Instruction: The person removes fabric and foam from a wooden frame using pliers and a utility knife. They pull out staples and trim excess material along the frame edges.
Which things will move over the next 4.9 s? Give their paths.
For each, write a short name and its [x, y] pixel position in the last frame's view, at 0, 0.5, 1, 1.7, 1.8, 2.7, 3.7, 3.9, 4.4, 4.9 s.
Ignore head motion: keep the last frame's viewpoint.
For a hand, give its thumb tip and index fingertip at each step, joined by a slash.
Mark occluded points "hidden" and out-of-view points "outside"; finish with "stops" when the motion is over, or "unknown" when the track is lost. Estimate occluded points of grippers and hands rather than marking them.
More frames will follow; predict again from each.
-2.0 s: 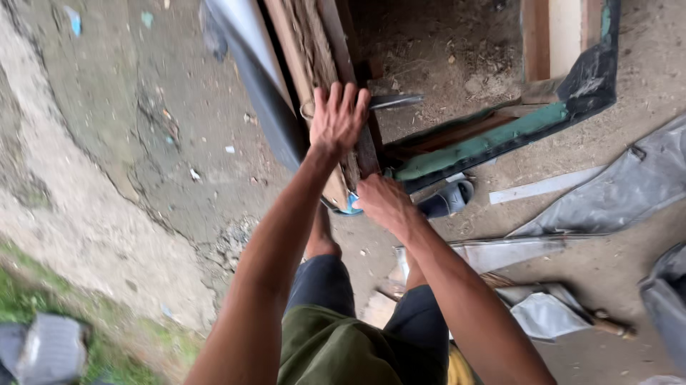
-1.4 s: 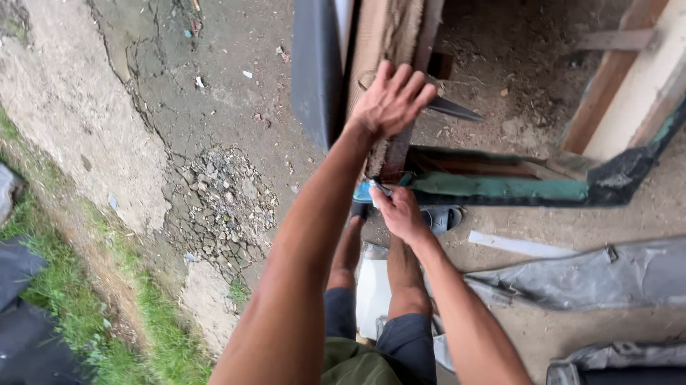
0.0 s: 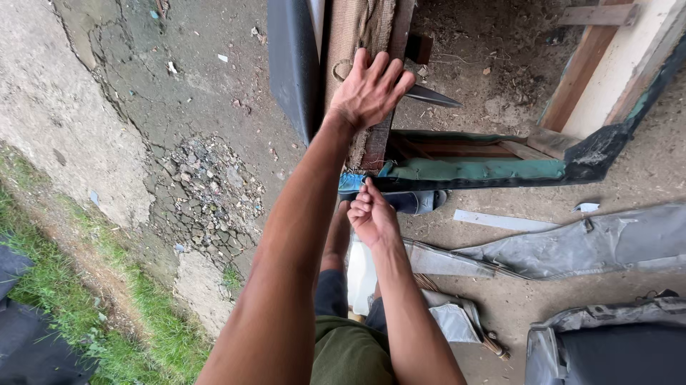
right hand: [372, 178]/[367, 189] [371, 178]/[372, 198] [471, 239]/[463, 259] [372, 184]/[365, 194] [368, 186]/[373, 188] [365, 176]/[371, 186] [362, 163]/[360, 192] [365, 166]/[359, 190] [364, 175]/[363, 196] [374, 193]/[383, 213]

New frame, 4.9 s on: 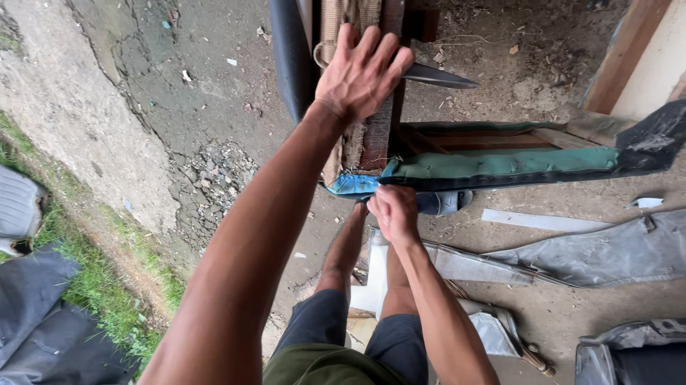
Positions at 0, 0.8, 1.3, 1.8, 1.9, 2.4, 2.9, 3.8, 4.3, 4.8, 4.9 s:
large metal scissors: [416, 72] [405, 74] [408, 73] [399, 71] [403, 66] stops
left hand: [390, 69]/[400, 48] [386, 67]/[390, 51] [381, 67]/[390, 51] [375, 64]/[387, 39] stops
right hand: [382, 189]/[392, 212] [378, 182]/[367, 194] [380, 175]/[377, 197] [536, 248]/[522, 237] [456, 223]/[447, 221] [392, 174]/[389, 180] [391, 175]/[385, 183] [371, 176]/[373, 192] [369, 167]/[362, 191] [372, 170]/[369, 187] [371, 173]/[370, 189]

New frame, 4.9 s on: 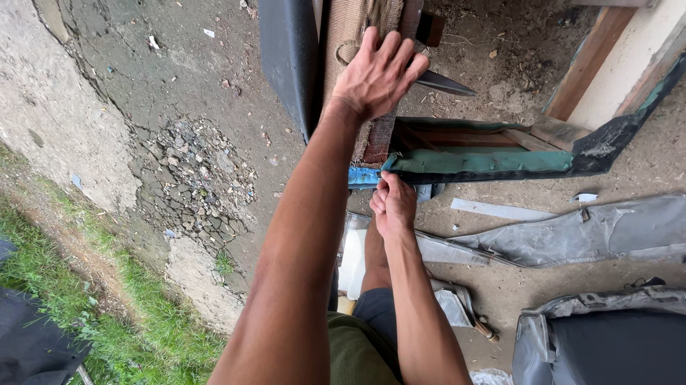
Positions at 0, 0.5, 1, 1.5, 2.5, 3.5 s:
large metal scissors: [427, 77] [422, 78] [428, 76] [420, 78] [421, 74] [336, 139]
black vinyl strip with white backing: [472, 176] [472, 176] [468, 177] [464, 178] [461, 175] [451, 247]
left hand: [406, 73]/[414, 54] [402, 74]/[412, 57] [407, 72]/[414, 55] [399, 72]/[410, 54] [399, 67]/[409, 51] [320, 147]/[326, 127]
right hand: [386, 173]/[385, 187] [395, 195]/[406, 192] [380, 176]/[390, 176] [408, 231]/[416, 218] [395, 176]/[403, 189] [479, 280]/[503, 254]

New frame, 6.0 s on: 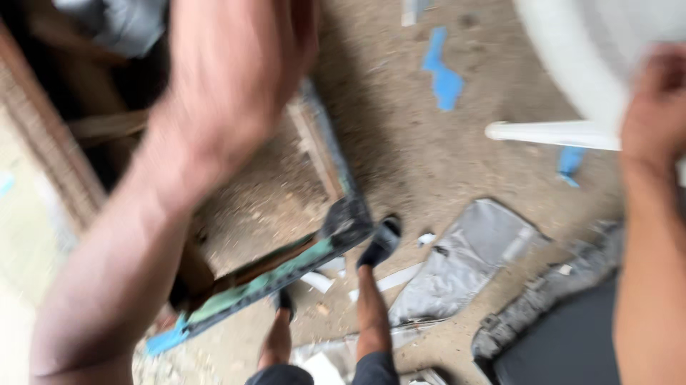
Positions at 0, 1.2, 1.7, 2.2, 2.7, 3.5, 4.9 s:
blue-handled pliers: hidden [279, 338] [274, 325] [283, 348] [294, 338] [304, 324] [316, 317]
narrow stapled upholstery strip: hidden [287, 294] [274, 298] [269, 306] [276, 295] [281, 287] [298, 274]
left hand: [307, 11]/[320, 18] [254, 304]/[258, 302] [269, 295]/[270, 293] [284, 333]/[289, 325] [296, 324]/[301, 316] [299, 326]/[315, 315] [314, 314]/[319, 300]
right hand: [637, 57]/[634, 59] [288, 361]/[286, 334] [272, 334]/[281, 319] [283, 335]/[280, 344] [280, 343]/[285, 337] [299, 341]/[301, 334] [302, 324]/[307, 317]

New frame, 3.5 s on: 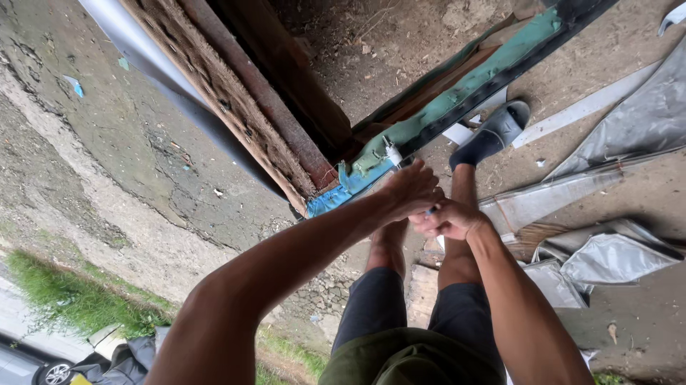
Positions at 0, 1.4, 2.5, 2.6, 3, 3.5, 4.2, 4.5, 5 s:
blue-handled pliers: [427, 205] [441, 198] [458, 177] [465, 170] [455, 181] [486, 178] [517, 193] [525, 208] [503, 221]
narrow stapled upholstery strip: [393, 154] [411, 137] [409, 137] [409, 137] [415, 135] [444, 144] [513, 167] [566, 167] [535, 139]
left hand: [418, 210]/[440, 195] [434, 196]/[442, 177] [435, 180]/[439, 176] [441, 181]/[447, 179] [451, 175]/[454, 161] [486, 172]/[492, 152] [511, 185]/[499, 151] [549, 185]/[548, 167] [504, 186]/[509, 182]
right hand: [427, 226]/[424, 219] [427, 205]/[428, 198] [436, 188]/[460, 165] [437, 176]/[460, 164] [446, 187]/[451, 178] [469, 184]/[481, 178] [502, 213]/[501, 187] [511, 233]/[510, 205] [495, 257]/[493, 220]

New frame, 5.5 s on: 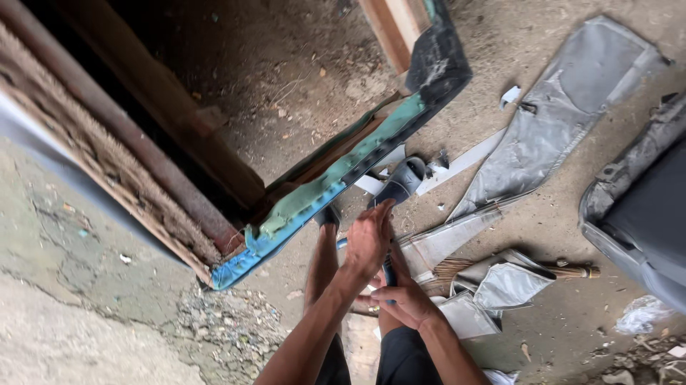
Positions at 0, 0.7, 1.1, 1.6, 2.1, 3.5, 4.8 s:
blue-handled pliers: [387, 262] [440, 237] [455, 212] [435, 208] [397, 207] [377, 219] [388, 210]
left hand: [387, 214]/[390, 201] [476, 184]/[478, 158] [410, 172]/[404, 154] [379, 192]/[372, 173] [347, 193]/[344, 179] [347, 201]/[340, 187] [368, 175]/[363, 174]
right hand: [374, 293]/[385, 233] [428, 248]/[424, 228] [444, 229]/[435, 219] [425, 224]/[422, 213] [397, 225]/[400, 205] [371, 231]/[378, 249] [381, 222]/[378, 213]

